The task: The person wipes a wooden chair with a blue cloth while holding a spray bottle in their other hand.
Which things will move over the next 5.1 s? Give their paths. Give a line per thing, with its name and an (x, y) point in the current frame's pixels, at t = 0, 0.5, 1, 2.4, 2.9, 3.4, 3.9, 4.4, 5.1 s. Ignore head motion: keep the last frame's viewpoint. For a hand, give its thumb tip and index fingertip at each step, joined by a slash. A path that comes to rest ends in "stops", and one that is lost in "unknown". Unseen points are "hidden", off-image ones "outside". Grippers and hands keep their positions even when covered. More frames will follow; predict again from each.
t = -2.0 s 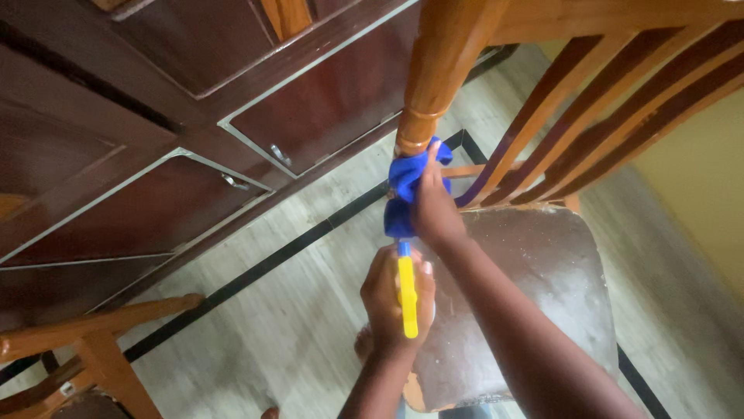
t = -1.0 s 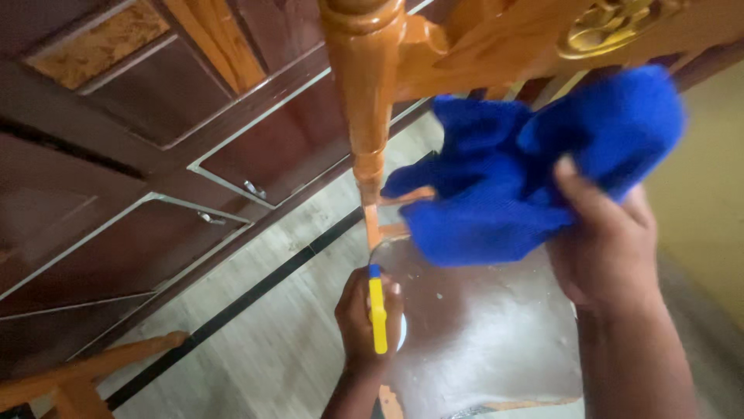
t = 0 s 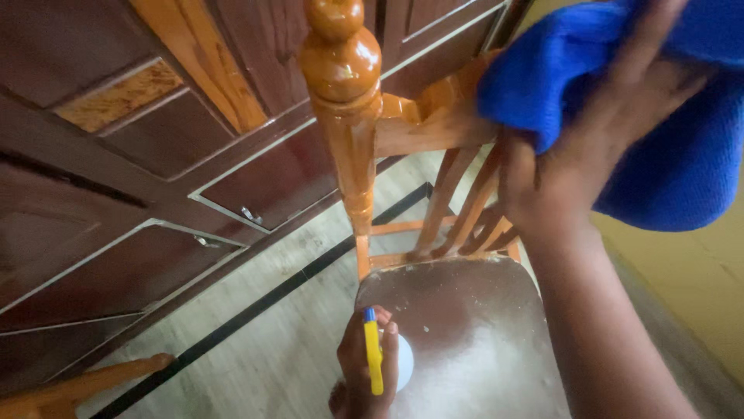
blue cloth: (634, 111) (541, 91) (633, 68) (522, 148) (480, 166) (446, 187) (445, 198) (449, 219) (436, 240)
spray bottle with yellow head: (381, 357) (372, 359) (369, 359) (376, 359) (372, 364) (362, 371) (357, 369) (364, 368) (364, 372)
left hand: (390, 325)/(386, 320) (382, 324)/(374, 322) (378, 325)/(372, 325) (385, 326)/(377, 319) (385, 331)/(375, 326) (372, 335)/(364, 331) (366, 333)/(360, 331) (377, 333)/(370, 325) (379, 336)/(370, 328)
right hand: (523, 126)/(661, 27) (402, 152)/(410, 72) (535, 80)/outside (432, 173)/(488, 117) (416, 205)/(433, 148) (391, 200)/(398, 148) (395, 205)/(391, 162) (400, 214)/(399, 191) (396, 241)/(395, 217)

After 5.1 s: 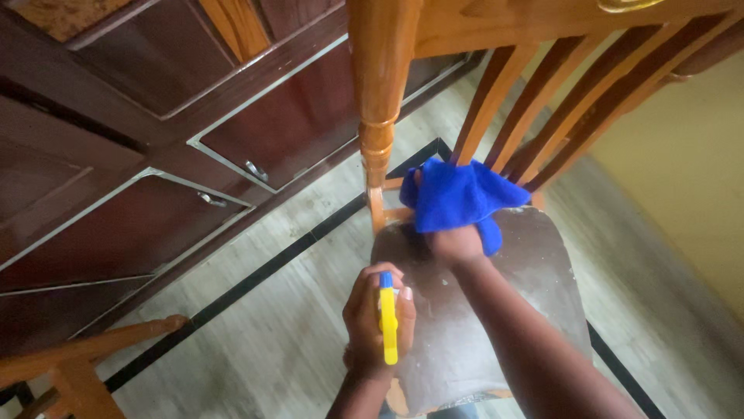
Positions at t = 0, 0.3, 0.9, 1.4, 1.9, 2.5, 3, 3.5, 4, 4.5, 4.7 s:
blue cloth: (459, 198) (455, 206) (449, 227) (451, 230) (467, 255) (558, 180) (588, 112) (568, 117) (551, 130) (541, 140) (540, 144)
left hand: (406, 289)/(396, 281) (411, 289)/(398, 278) (414, 289)/(402, 280) (415, 288)/(404, 279) (413, 291)/(405, 284) (417, 299)/(408, 289) (415, 299)/(406, 290) (416, 303)/(406, 292) (416, 299)/(406, 290) stops
right hand: (418, 199)/(417, 175) (411, 208)/(414, 189) (421, 236)/(410, 214) (419, 240)/(415, 219) (504, 243)/(478, 227) (589, 192)/(611, 149) (530, 124)/(584, 86) (504, 126)/(542, 85) (499, 139)/(530, 100) (488, 152)/(525, 115) (488, 154)/(524, 118)

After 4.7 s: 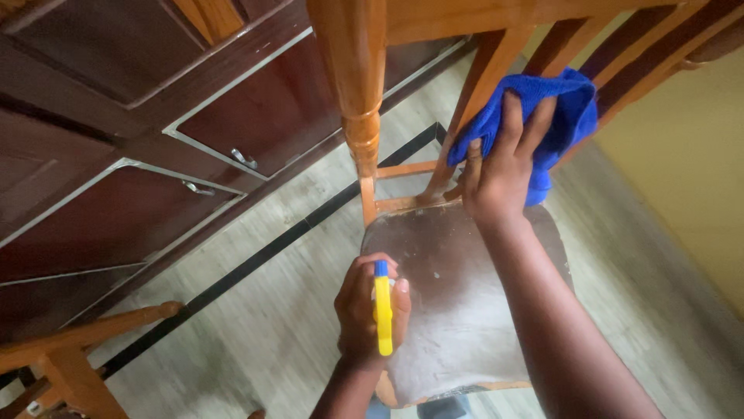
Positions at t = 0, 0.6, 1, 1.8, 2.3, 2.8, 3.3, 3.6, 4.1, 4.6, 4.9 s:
blue cloth: (531, 125) (524, 139) (520, 145) (500, 154) (491, 167) (481, 177) (478, 188) (482, 210) (503, 242) (639, 171) (679, 102)
left hand: (402, 279)/(391, 272) (402, 275)/(389, 268) (400, 274)/(387, 268) (398, 265)/(383, 259) (399, 264)/(384, 257) (399, 262)/(384, 256) (397, 261)/(383, 255) (395, 263)/(380, 259) (398, 267)/(382, 261) (408, 280)/(394, 273) (408, 279)/(393, 274)
right hand: (479, 136)/(515, 97) (474, 157)/(498, 112) (474, 162)/(494, 117) (460, 176)/(478, 131) (457, 180)/(471, 145) (439, 194)/(460, 158) (447, 213)/(449, 174) (468, 230)/(454, 203) (527, 240)/(520, 219) (686, 206)/(712, 138) (731, 147)/(741, 124)

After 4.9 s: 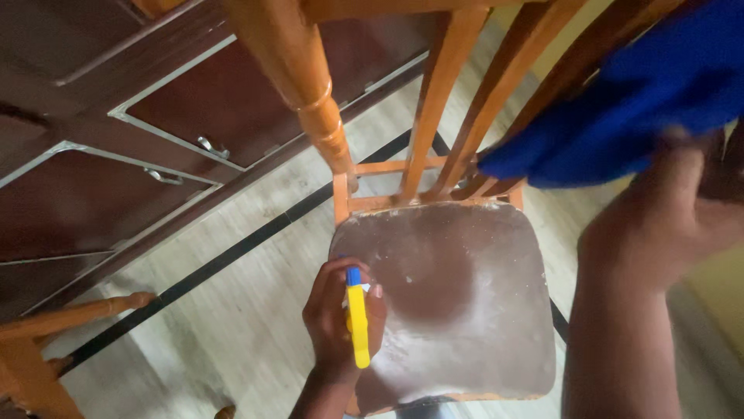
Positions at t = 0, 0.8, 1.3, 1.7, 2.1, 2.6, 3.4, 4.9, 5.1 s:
blue cloth: (628, 111) (585, 67) (571, 87) (564, 101) (543, 121) (522, 141) (488, 170) (457, 247) (463, 264)
spray bottle with yellow head: (359, 322) (355, 317) (359, 313) (361, 312) (364, 306) (367, 308) stops
left hand: (377, 282)/(363, 277) (361, 285)/(354, 283) (365, 275)/(359, 275) (367, 276)/(361, 274) (373, 273)/(365, 270) (377, 275)/(369, 272) (380, 276)/(373, 273) stops
right hand: (674, 154)/(681, 133) (539, 85)/(687, 52) (548, 72)/(654, 62) (542, 84)/(627, 70) (521, 105)/(579, 89) (503, 131)/(554, 116) (478, 164)/(521, 144) (453, 262)/(449, 250) (481, 274)/(476, 260)

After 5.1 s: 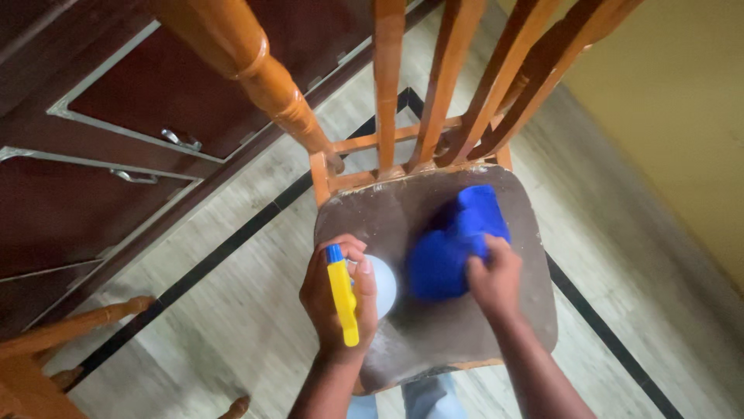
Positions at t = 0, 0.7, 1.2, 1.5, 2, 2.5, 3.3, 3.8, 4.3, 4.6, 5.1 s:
blue cloth: (458, 244) (640, 177) (731, 43) (709, 12) (723, 12) (628, 52) (572, 87) (555, 106) (526, 130) (515, 145) (509, 176)
spray bottle with yellow head: (353, 296) (368, 299) (379, 299) (384, 299) (385, 302) (385, 300) (394, 300) stops
left hand: (366, 260)/(358, 256) (382, 265)/(372, 266) (394, 268)/(386, 265) (395, 268)/(387, 265) (395, 270)/(388, 266) (397, 268)/(386, 265) (407, 268)/(398, 265) (411, 271)/(402, 270) (417, 272)/(406, 269) (409, 269)/(400, 268) (410, 270)/(402, 270)
right hand: (476, 254)/(471, 240) (679, 181)/(698, 147) (702, 51)/outside (661, 9)/outside (614, 29)/outside (543, 62)/(564, 29) (525, 121)/(540, 74) (514, 135)/(528, 95) (494, 159)/(501, 122) (499, 153)/(504, 135) (486, 205)/(482, 184)

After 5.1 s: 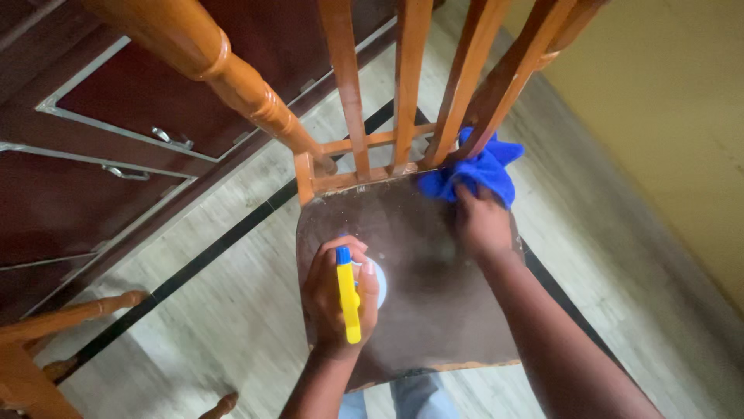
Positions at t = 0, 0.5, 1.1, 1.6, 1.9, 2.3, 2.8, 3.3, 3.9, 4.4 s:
blue cloth: (477, 170) (463, 210) (471, 270) (477, 253) (481, 248) (500, 258) (582, 215) outside outside outside
spray bottle with yellow head: (355, 296) (346, 302) (355, 300) (382, 299) (407, 311) (417, 321) (424, 301) (420, 296) stops
left hand: (368, 263)/(361, 264) (361, 266)/(353, 263) (365, 265)/(355, 262) (384, 261)/(376, 260) (403, 274)/(393, 272) (413, 292)/(402, 288) (412, 272)/(402, 268) (406, 270)/(396, 270) (403, 264)/(393, 263) (407, 265)/(398, 259)
right hand: (456, 199)/(451, 179) (441, 225)/(441, 197) (451, 331)/(441, 286) (464, 324)/(447, 274) (463, 315)/(460, 266) (504, 299)/(478, 275) (606, 189)/(581, 174) outside outside outside

